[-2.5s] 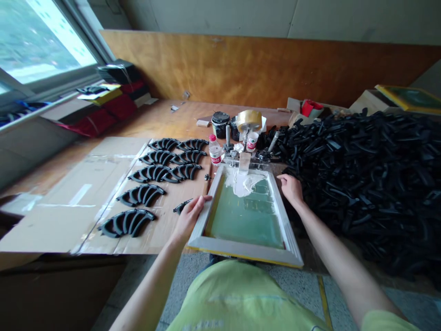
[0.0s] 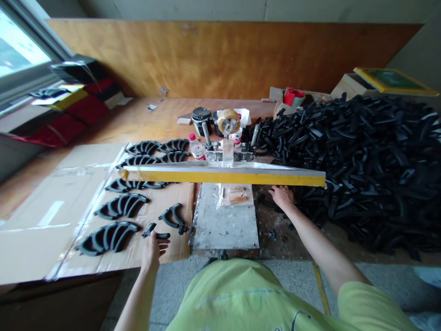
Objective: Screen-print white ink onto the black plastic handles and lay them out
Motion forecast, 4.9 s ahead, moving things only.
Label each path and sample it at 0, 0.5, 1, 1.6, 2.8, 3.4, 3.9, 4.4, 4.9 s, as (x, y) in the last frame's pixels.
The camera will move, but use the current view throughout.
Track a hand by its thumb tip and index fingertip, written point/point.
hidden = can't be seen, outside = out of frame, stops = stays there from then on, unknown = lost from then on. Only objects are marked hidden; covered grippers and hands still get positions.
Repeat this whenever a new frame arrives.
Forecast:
screen-printing frame with green mesh: (223, 173) (223, 173) (228, 204) (228, 212) (238, 172) (232, 170) (232, 170) (229, 204) (230, 208)
small wooden squeegee: (228, 151) (228, 151) (228, 151) (224, 195) (221, 154) (221, 154) (221, 154) (221, 154) (227, 174)
black plastic handle: (274, 191) (233, 193) hidden hidden (234, 193) (154, 244) (162, 236) (157, 235) (152, 233)
black plastic handle: hidden hidden hidden hidden hidden (264, 200) (233, 194) hidden hidden
left hand: (158, 231)/(167, 237) (165, 205)/(168, 215) (172, 191)/(188, 189) (196, 216)/(195, 206) (174, 170)/(185, 165) (160, 240)/(172, 241) (166, 203)/(173, 211) (178, 191)/(193, 191) (198, 213)/(197, 204)
right hand: (271, 190)/(273, 189) (239, 196)/(232, 194) (260, 176)/(254, 172) (235, 195)/(230, 198) (247, 187)/(246, 182) (263, 204)/(259, 201) (241, 196)/(235, 194) unknown

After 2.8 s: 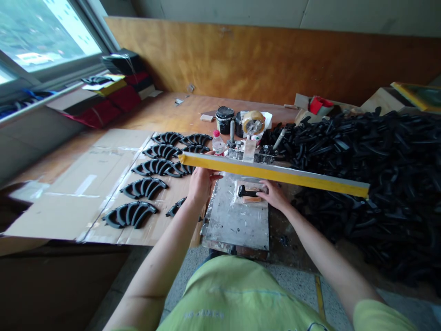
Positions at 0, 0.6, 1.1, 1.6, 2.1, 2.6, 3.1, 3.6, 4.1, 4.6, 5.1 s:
screen-printing frame with green mesh: (262, 172) (253, 169) (253, 169) (248, 202) (244, 207) (244, 207) (244, 208) (264, 171) (256, 170) (256, 170) (259, 169)
small wooden squeegee: (249, 150) (249, 150) (249, 150) (249, 150) (250, 173) (246, 194) (244, 172) (253, 151) stops
black plastic handle: (250, 192) (169, 227) (180, 220) (176, 218) (173, 216) stops
black plastic handle: hidden (280, 204) (252, 193) hidden hidden hidden hidden (250, 192) (176, 226) (170, 220) (167, 221)
black plastic handle: hidden hidden hidden hidden hidden hidden hidden hidden (295, 195) (289, 190) (252, 195)
left hand: (208, 160)/(215, 158) (176, 224)/(187, 228) (190, 191)/(193, 200) (208, 180)/(217, 183) (216, 206)/(214, 197) (216, 205)/(214, 197) (214, 204)/(213, 195) (211, 164)/(216, 162) (180, 225)/(190, 223) (180, 214)/(179, 227) (202, 151)/(217, 155)
right hand: (264, 188)/(263, 184) (277, 208)/(274, 204) (257, 196)/(252, 194) unknown

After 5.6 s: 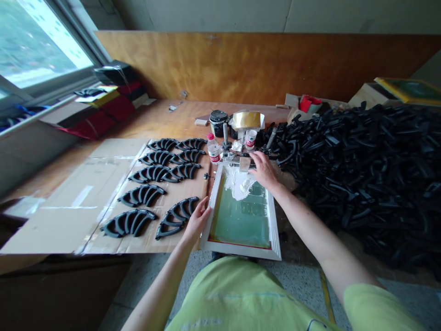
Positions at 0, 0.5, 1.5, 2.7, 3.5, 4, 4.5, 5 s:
screen-printing frame with green mesh: (243, 208) (241, 208) (257, 167) (230, 157) stops
small wooden squeegee: (245, 165) (244, 193) (246, 150) stops
black plastic handle: (193, 204) (193, 204) hidden (190, 199) (188, 192) (188, 192) (188, 192) (192, 194)
black plastic handle: (179, 212) (179, 212) (179, 212) (179, 212) (179, 212) (180, 195) (227, 205) (229, 206)
black plastic handle: (167, 231) (167, 231) (167, 231) (167, 231) (167, 231) (164, 210) (168, 204) (172, 204)
black plastic handle: hidden hidden (242, 191) (157, 231) (168, 231) (172, 234) (172, 234) (168, 230)
left hand: (212, 207)/(208, 199) (212, 208)/(212, 203) (199, 158)/(207, 159) (165, 227)/(171, 226) (172, 226)/(173, 233) (175, 212)/(174, 213) (176, 205)/(176, 207) (178, 234)/(179, 233)
right hand: (252, 169)/(251, 157) (249, 197)/(245, 200) (270, 176)/(269, 174) (191, 213)/(191, 206) (188, 204)/(185, 201) (180, 197)/(180, 197) (228, 212)/(226, 209) (193, 208)/(192, 202)

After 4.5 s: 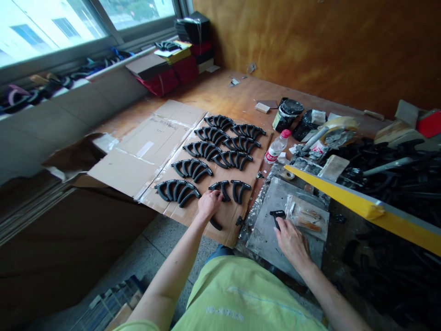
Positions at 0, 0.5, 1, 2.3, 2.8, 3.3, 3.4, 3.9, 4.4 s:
small white wiping cloth: hidden hidden hidden hidden (339, 173) (366, 210) (368, 215) (283, 246) (271, 259)
black plastic handle: (236, 190) (236, 190) (235, 190) (233, 181) stops
black plastic handle: (278, 220) (279, 221) (279, 221) (277, 233) (275, 235) (273, 236) (272, 237) (261, 249) (258, 249)
black plastic handle: (225, 189) (225, 189) (227, 189) (225, 179) stops
black plastic handle: (215, 189) (219, 191) (220, 191) (217, 179) stops
black plastic handle: (214, 222) (212, 217) (213, 194) hidden hidden hidden hidden (210, 183) (210, 183)
left hand: (223, 194)/(221, 194) (218, 224)/(218, 222) (219, 199)/(218, 198) (274, 231)/(269, 238) unknown
right hand: (279, 228)/(275, 223) (238, 204)/(237, 197) (237, 201)/(238, 193) unknown

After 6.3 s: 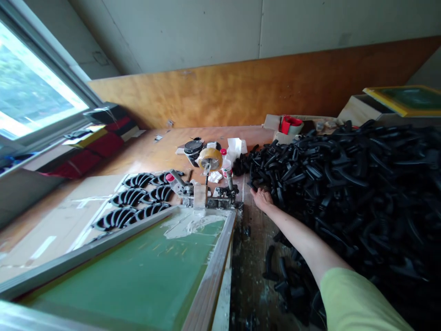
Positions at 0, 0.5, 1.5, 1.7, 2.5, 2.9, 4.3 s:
screen-printing frame with green mesh: (141, 271) (141, 271) (141, 271) (141, 271) (174, 282) (183, 285) (144, 266)
small wooden squeegee: (200, 198) (200, 198) (200, 198) (200, 198) (200, 198) (203, 224) (151, 227)
right hand: (257, 195)/(254, 191) (275, 239)/(270, 233) (210, 256)/(204, 249) (213, 256)/(207, 245) (217, 228)/(215, 214) (201, 227)/(203, 223) (220, 247)/(220, 237)

